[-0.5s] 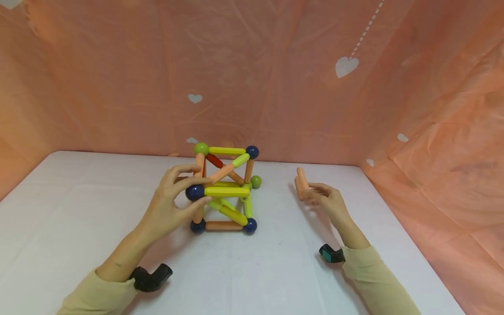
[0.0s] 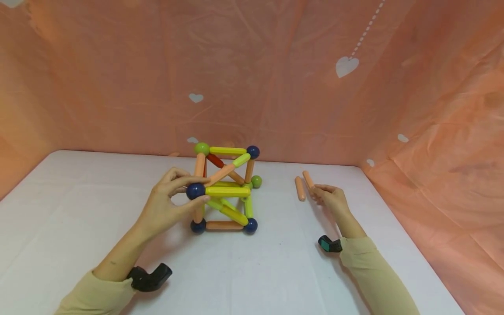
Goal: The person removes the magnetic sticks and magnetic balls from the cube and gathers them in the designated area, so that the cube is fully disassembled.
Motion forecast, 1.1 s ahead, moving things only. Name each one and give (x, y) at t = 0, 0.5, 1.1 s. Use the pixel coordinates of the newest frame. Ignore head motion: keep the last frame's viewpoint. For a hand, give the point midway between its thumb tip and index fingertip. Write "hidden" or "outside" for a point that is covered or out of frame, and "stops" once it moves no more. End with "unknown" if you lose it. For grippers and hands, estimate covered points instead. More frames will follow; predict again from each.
right hand: (311, 187) (308, 188) (270, 178)

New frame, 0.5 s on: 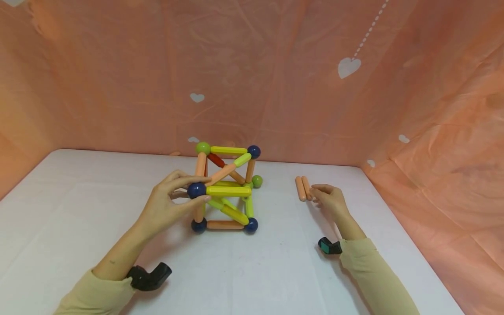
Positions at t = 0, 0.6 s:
right hand: (308, 188) (271, 178)

